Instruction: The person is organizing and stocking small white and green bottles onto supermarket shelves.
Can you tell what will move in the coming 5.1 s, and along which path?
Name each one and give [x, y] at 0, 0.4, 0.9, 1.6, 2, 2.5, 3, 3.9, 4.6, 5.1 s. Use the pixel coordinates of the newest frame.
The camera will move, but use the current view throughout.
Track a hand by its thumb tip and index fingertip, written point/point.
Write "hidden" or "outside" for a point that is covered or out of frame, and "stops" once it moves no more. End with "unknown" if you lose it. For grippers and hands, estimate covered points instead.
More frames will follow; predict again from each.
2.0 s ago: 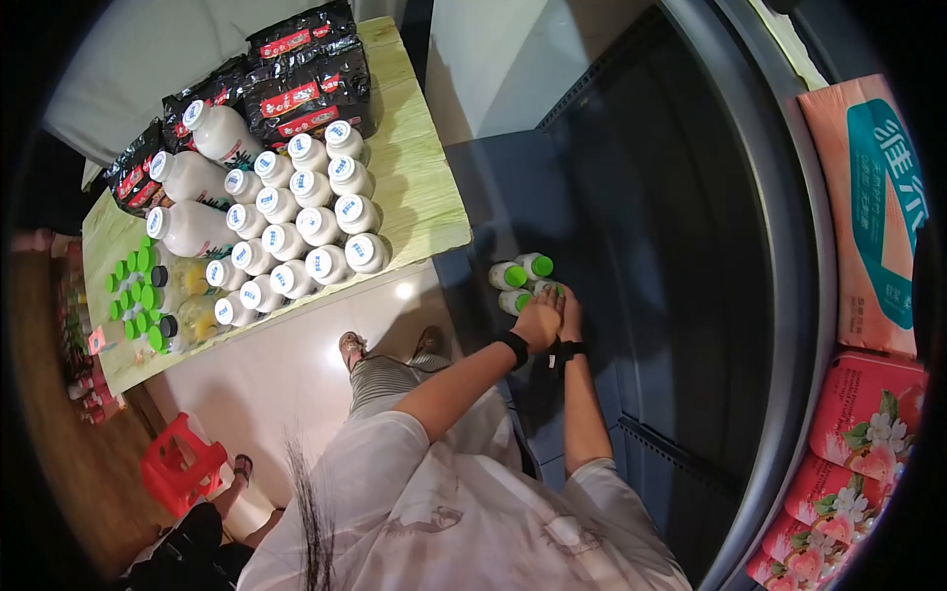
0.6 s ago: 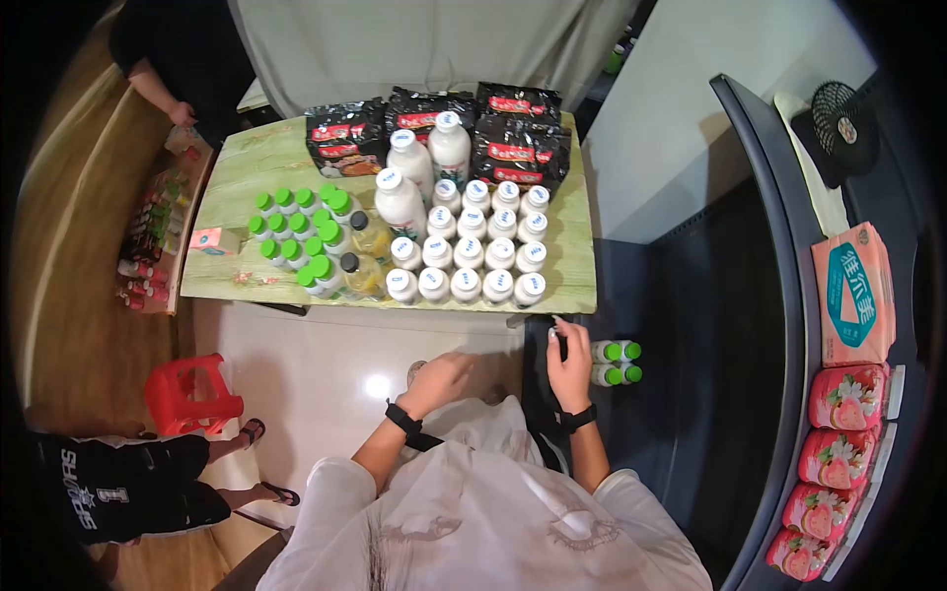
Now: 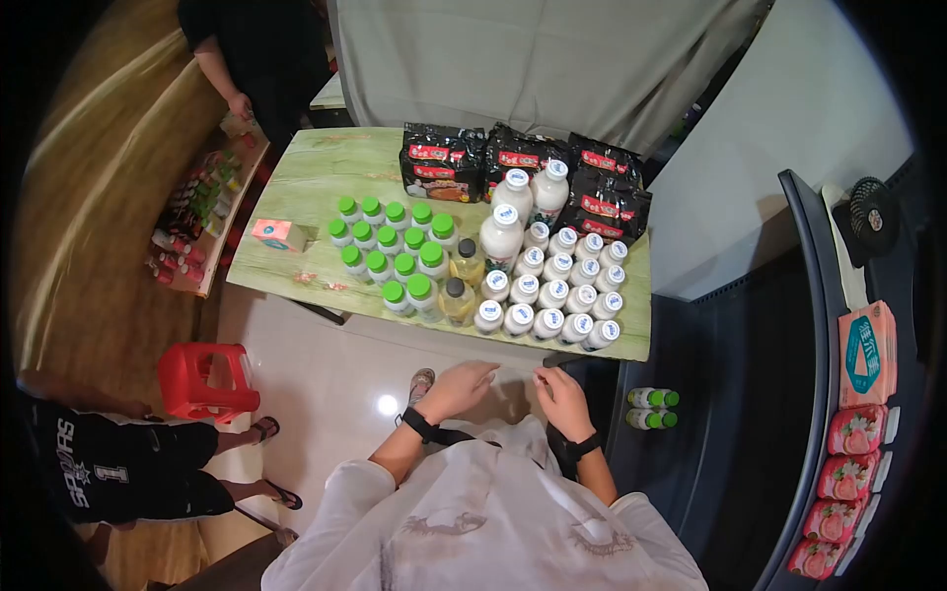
small white bottle with green cap: [342, 233] [342, 233] [342, 233] [340, 232] [339, 236] [310, 270] [340, 312] [610, 449] [656, 459] [663, 450]
left hand: [489, 381]/[496, 365] [413, 343]/[422, 328] [343, 291]/[350, 278] [335, 249]/[327, 226] [346, 249]/[337, 226] [320, 274]/[310, 253] [356, 326]/[349, 292] [597, 450]/[624, 429] [645, 464]/[662, 445] [651, 462]/[666, 435]
right hand: [539, 384]/[538, 374] [462, 363]/[460, 348] [372, 325]/[370, 303] [332, 248]/[332, 229] [335, 242]/[335, 221] [310, 270]/[306, 252] [334, 318]/[340, 285] [607, 449]/[636, 439] [655, 459]/[671, 456] [662, 448]/[673, 445]

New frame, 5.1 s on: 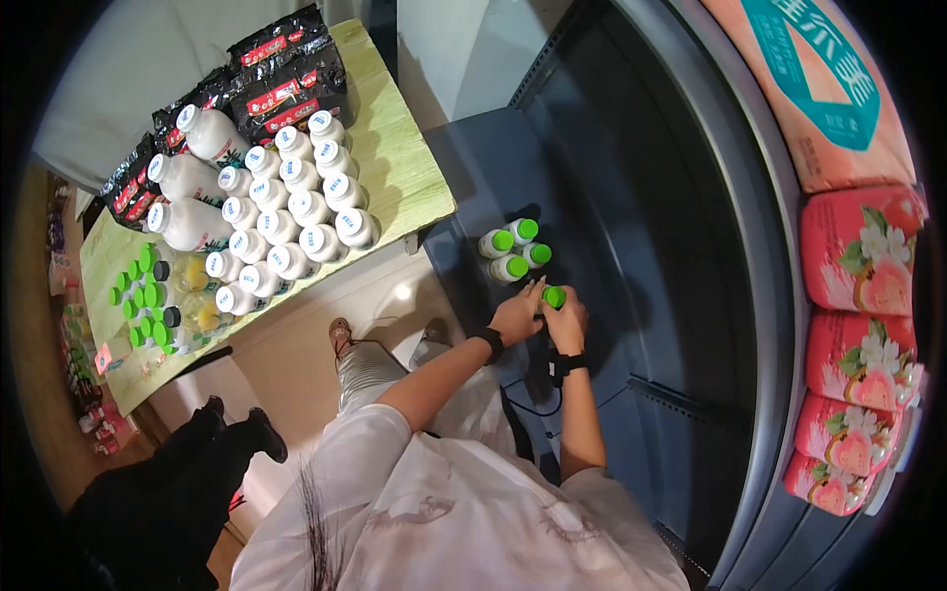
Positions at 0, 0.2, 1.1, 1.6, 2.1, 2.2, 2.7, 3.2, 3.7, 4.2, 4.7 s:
small white bottle with green cap: [550, 298] [543, 291] [542, 281] stops
small white bottle with green cap: [120, 297] [120, 297] [120, 297] [120, 297] [120, 297] [120, 297] [120, 297] [120, 297] [121, 298] [114, 298] [118, 327]
left hand: [541, 322]/[542, 280] [542, 323]/[540, 282] [527, 329]/[526, 296] [393, 338]/[396, 320] [324, 363]/[330, 338] [304, 365]/[310, 341] [177, 376]/[175, 357] [120, 372]/[116, 356] [128, 306]/[117, 295] [133, 298]/[129, 288] [135, 325]/[128, 316]
right hand: [543, 300]/[558, 289] [547, 289]/[558, 283] [538, 285]/[557, 273] [553, 310]/[577, 293] [434, 276]/[432, 253] [395, 290]/[390, 267] [219, 360]/[213, 343] [151, 398]/[144, 386] [121, 363]/[115, 353] [113, 329]/[110, 313] [117, 339]/[113, 323]

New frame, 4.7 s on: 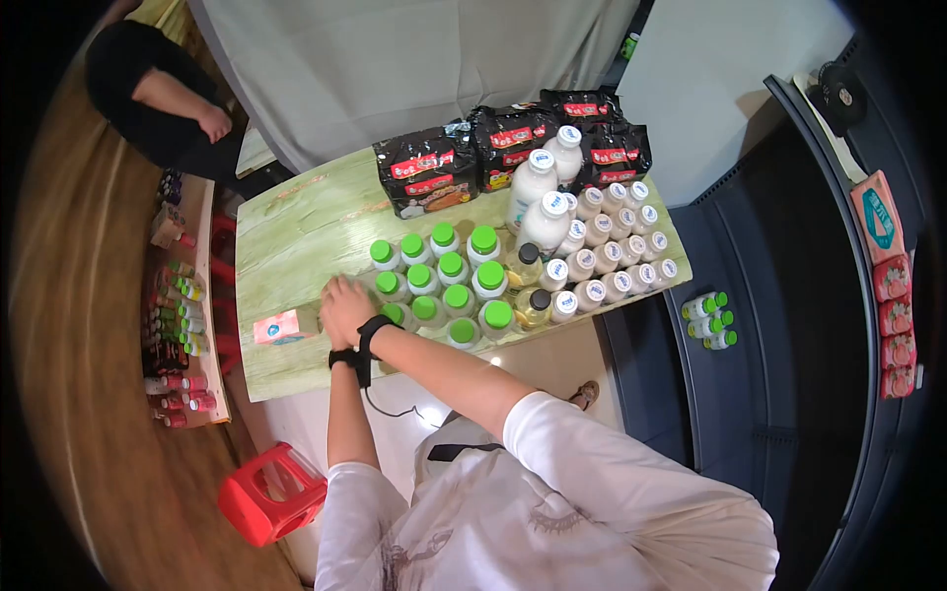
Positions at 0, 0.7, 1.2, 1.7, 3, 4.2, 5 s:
small white bottle with green cap: [339, 297] [426, 403] [678, 356] [763, 353] [713, 344] stops
left hand: [354, 304]/[343, 293] [452, 412]/[421, 379] [662, 376]/[668, 336] [754, 372]/[764, 339] [711, 365]/[707, 349] [669, 362]/[667, 350] [503, 377]/[515, 359]
right hand: [334, 310]/[331, 291] [439, 412]/[425, 388] [688, 372]/[693, 331] [768, 357]/[774, 341] [712, 347]/[722, 340] [742, 334]/[741, 323] [594, 340]/[586, 324]

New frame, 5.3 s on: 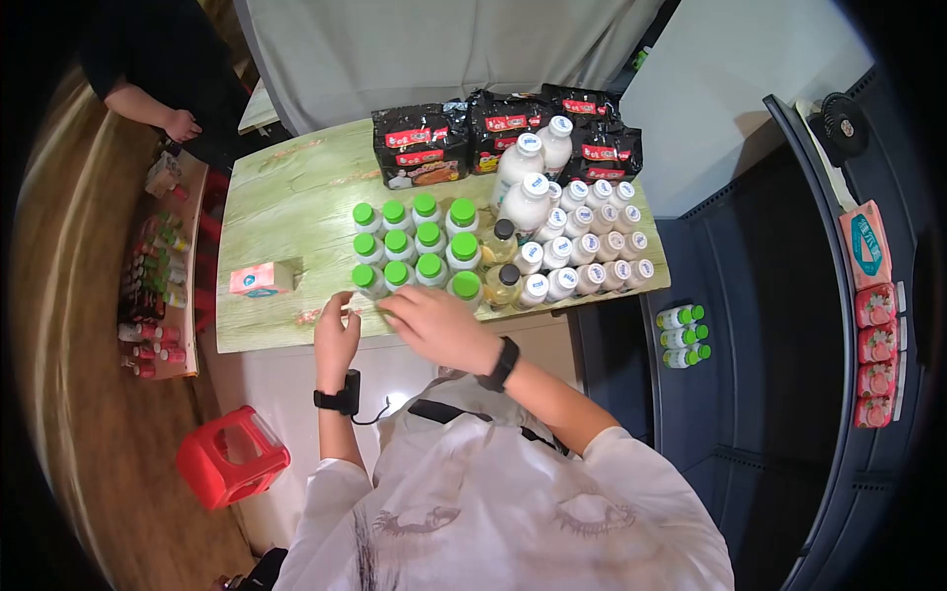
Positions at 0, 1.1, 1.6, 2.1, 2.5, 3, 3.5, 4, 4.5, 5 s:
small white bottle with green cap: [368, 281] [363, 306] [436, 349] [657, 372] [721, 388] [719, 384] [706, 374] [699, 370] stops
left hand: [355, 315]/[351, 294] [375, 310]/[363, 294] [450, 363]/[422, 325] [646, 392]/[651, 355] [712, 402]/[719, 377] [710, 396]/[719, 375] [696, 402]/[706, 375] [697, 398]/[700, 371] [694, 399]/[694, 381] [647, 370]/[643, 359]
right hand: [399, 321]/[388, 305] [366, 316]/[359, 299] [461, 367]/[439, 335] [670, 387]/[677, 359] [725, 397]/[735, 376] [720, 389]/[729, 376] [709, 376]/[716, 368] [699, 373]/[706, 366] [696, 374]/[707, 363] [694, 354]/[695, 342]

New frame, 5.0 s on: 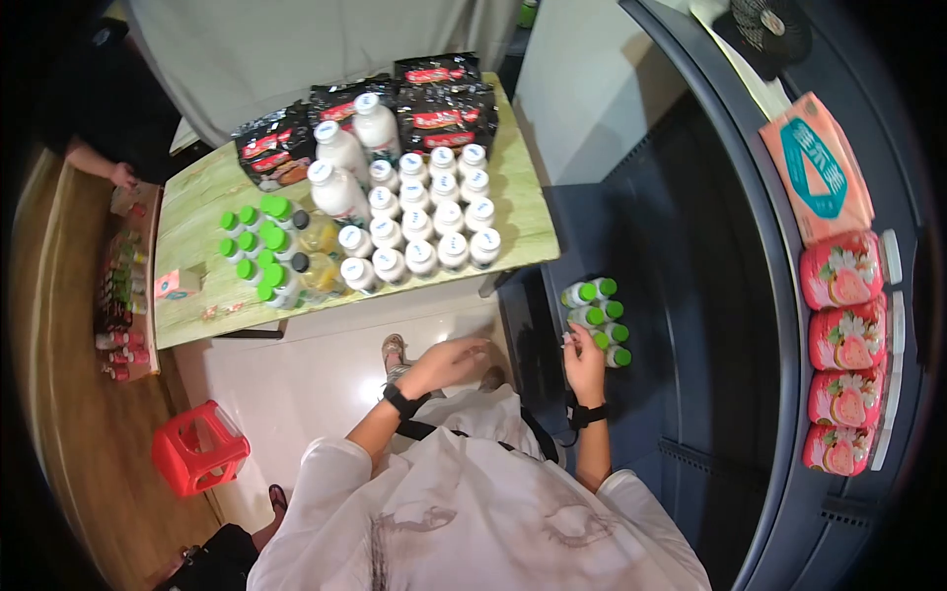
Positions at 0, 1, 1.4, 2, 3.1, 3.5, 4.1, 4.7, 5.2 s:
small white bottle with green cap: [272, 295] [272, 295] [269, 290] [272, 329] [562, 351] [601, 370] stops
left hand: [480, 359]/[485, 345] [249, 319]/[246, 301] [277, 310]/[271, 286] [286, 338]/[278, 325] [551, 369]/[563, 339] [589, 385]/[603, 354] [588, 385]/[594, 360] stops
right hand: [568, 339]/[572, 324] [249, 325]/[242, 311] [265, 304]/[265, 292] [271, 340]/[267, 324] [569, 361]/[586, 333] [603, 374]/[620, 360] [600, 367]/[615, 361] [594, 363]/[610, 357] [603, 365]/[617, 359]

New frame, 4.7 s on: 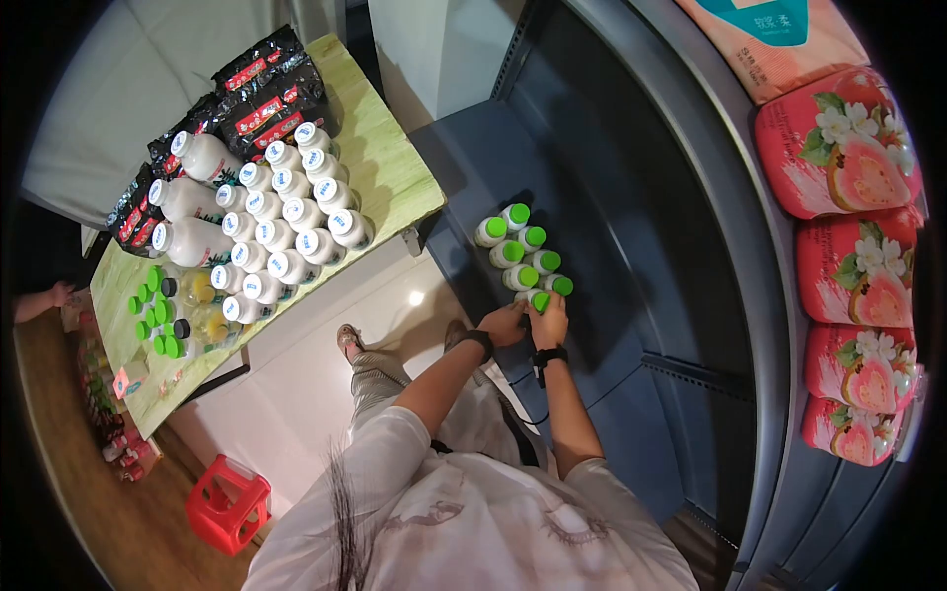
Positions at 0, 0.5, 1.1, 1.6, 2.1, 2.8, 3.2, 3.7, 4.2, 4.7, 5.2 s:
small white bottle with green cap: [148, 331] [148, 331] [148, 331] [148, 331] [148, 331] [156, 352] [160, 353] [170, 376] [184, 393] [379, 350] [564, 350]
left hand: [522, 332]/[523, 297] [522, 331]/[526, 300] [461, 332]/[467, 313] [287, 359]/[287, 337] [179, 385]/[179, 370] [161, 355]/[151, 342] [170, 351]/[160, 343] [184, 370]/[168, 362] [215, 395]/[188, 368] [382, 367]/[378, 316] [550, 365]/[563, 333]
right hand: [529, 304]/[547, 291] [539, 304]/[555, 292] [556, 288]/[560, 275] [415, 284]/[409, 268] [209, 345]/[196, 333] [163, 390]/[150, 379] [167, 357]/[155, 343] [176, 377]/[167, 369] [190, 399]/[178, 376] [381, 367]/[391, 332] [563, 361]/[580, 335]

